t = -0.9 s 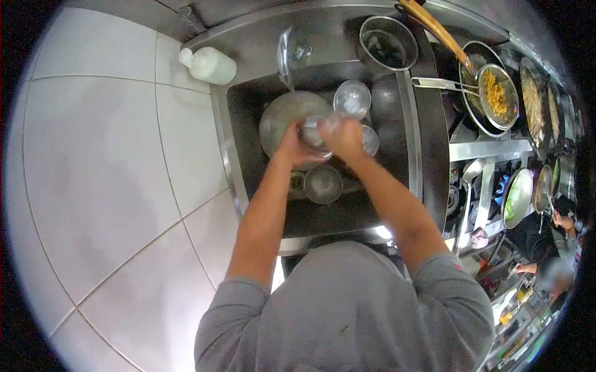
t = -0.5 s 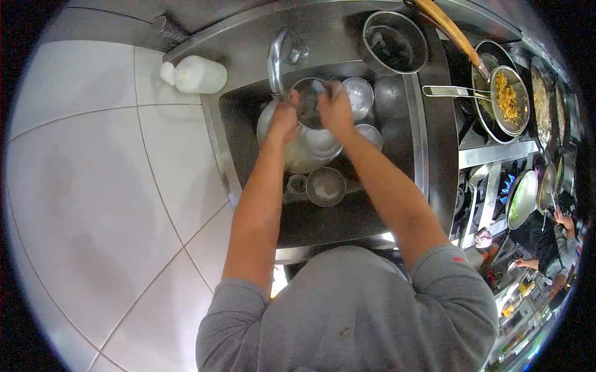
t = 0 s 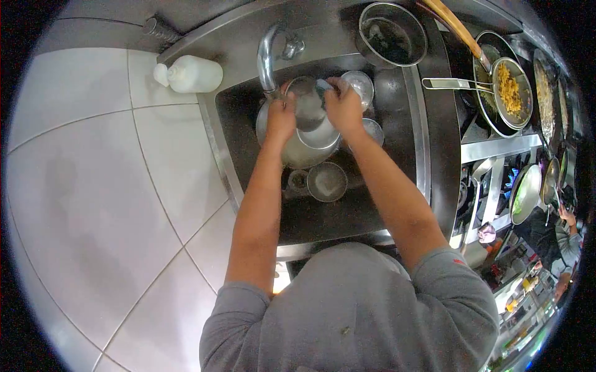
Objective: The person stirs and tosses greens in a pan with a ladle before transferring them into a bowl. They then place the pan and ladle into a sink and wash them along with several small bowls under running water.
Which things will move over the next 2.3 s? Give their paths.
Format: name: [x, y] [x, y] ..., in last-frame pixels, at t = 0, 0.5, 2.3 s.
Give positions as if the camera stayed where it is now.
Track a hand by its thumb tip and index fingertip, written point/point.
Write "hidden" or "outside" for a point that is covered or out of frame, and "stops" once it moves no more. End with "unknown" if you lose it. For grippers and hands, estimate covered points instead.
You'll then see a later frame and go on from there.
small steel bowl: [306, 105] [301, 115] [316, 153]
blue sponge: [325, 88] [303, 130] [325, 158]
left hand: [294, 94]/[290, 82] [295, 105]/[295, 93] [302, 146]/[310, 144]
right hand: [329, 90]/[331, 82] [305, 130]/[304, 117] [320, 137]/[317, 143]

